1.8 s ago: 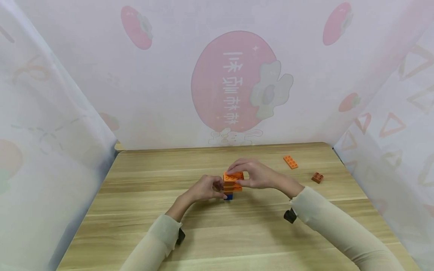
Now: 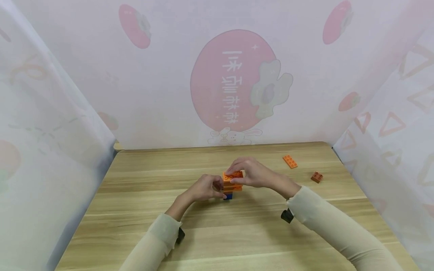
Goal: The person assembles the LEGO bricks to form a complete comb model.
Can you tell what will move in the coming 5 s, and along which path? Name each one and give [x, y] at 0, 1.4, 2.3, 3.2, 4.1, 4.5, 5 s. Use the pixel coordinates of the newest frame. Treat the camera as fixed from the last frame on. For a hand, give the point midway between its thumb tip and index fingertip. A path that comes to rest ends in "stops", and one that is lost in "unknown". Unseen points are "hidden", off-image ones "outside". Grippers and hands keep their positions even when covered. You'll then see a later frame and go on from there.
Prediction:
right hand: [220, 178] [220, 178] [221, 178] [241, 170] [262, 168] [273, 167] [285, 167]

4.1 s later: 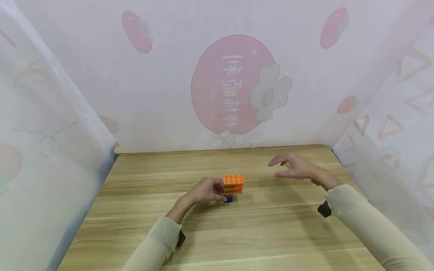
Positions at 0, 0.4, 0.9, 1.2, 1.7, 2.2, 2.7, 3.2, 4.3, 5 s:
brown square LEGO brick: [317, 179] [317, 179] [317, 179] [317, 179] [317, 179] [316, 179] [317, 180] [315, 179] [304, 174] [291, 170]
right hand: [263, 170] [273, 169] [285, 169] [292, 171] [299, 177] [303, 181] [305, 181] [304, 180] [293, 174] [281, 170]

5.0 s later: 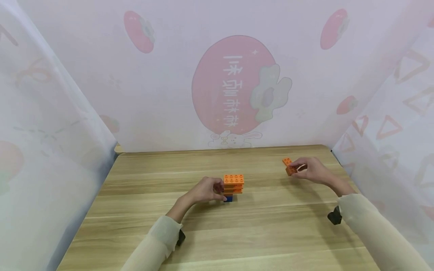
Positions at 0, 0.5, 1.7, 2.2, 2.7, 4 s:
brown square LEGO brick: [291, 170] [282, 168] [255, 167] [244, 169] [235, 173] [229, 176]
right hand: [281, 170] [272, 169] [245, 168] [233, 170] [225, 174] [219, 177]

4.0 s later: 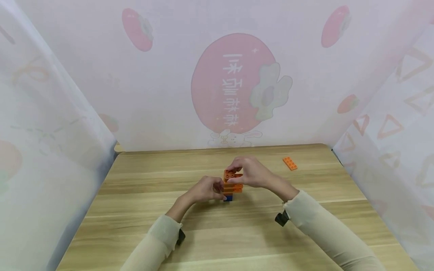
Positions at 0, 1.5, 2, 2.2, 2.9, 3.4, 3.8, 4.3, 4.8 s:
right hand: [219, 176] [219, 177] [219, 177] [219, 177] [219, 175] [229, 168] [240, 160] [255, 156] [267, 156]

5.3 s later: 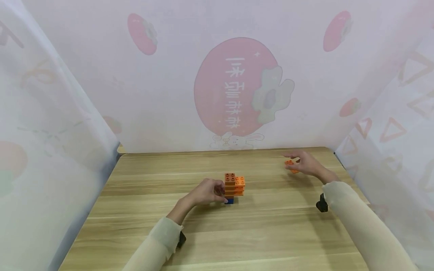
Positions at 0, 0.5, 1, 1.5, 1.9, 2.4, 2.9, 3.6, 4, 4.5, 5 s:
flat orange LEGO plate: [292, 166] [291, 164] [291, 166] [288, 168] [286, 169] [285, 170] [282, 168] [278, 165] [274, 163] [265, 162] [254, 165]
right hand: [276, 160] [279, 164] [279, 165] [278, 167] [276, 169] [275, 170] [271, 168] [268, 165] [263, 163] [255, 162] [245, 165]

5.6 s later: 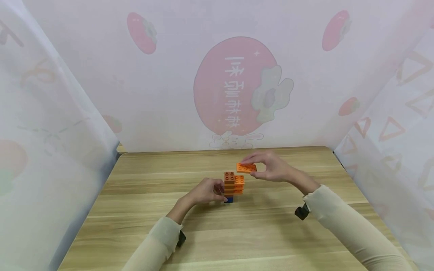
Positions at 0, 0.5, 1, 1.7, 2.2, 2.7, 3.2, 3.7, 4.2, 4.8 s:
flat orange LEGO plate: [246, 168] [239, 172] [235, 174] stops
right hand: [237, 169] [230, 173] [227, 175] [225, 176] stops

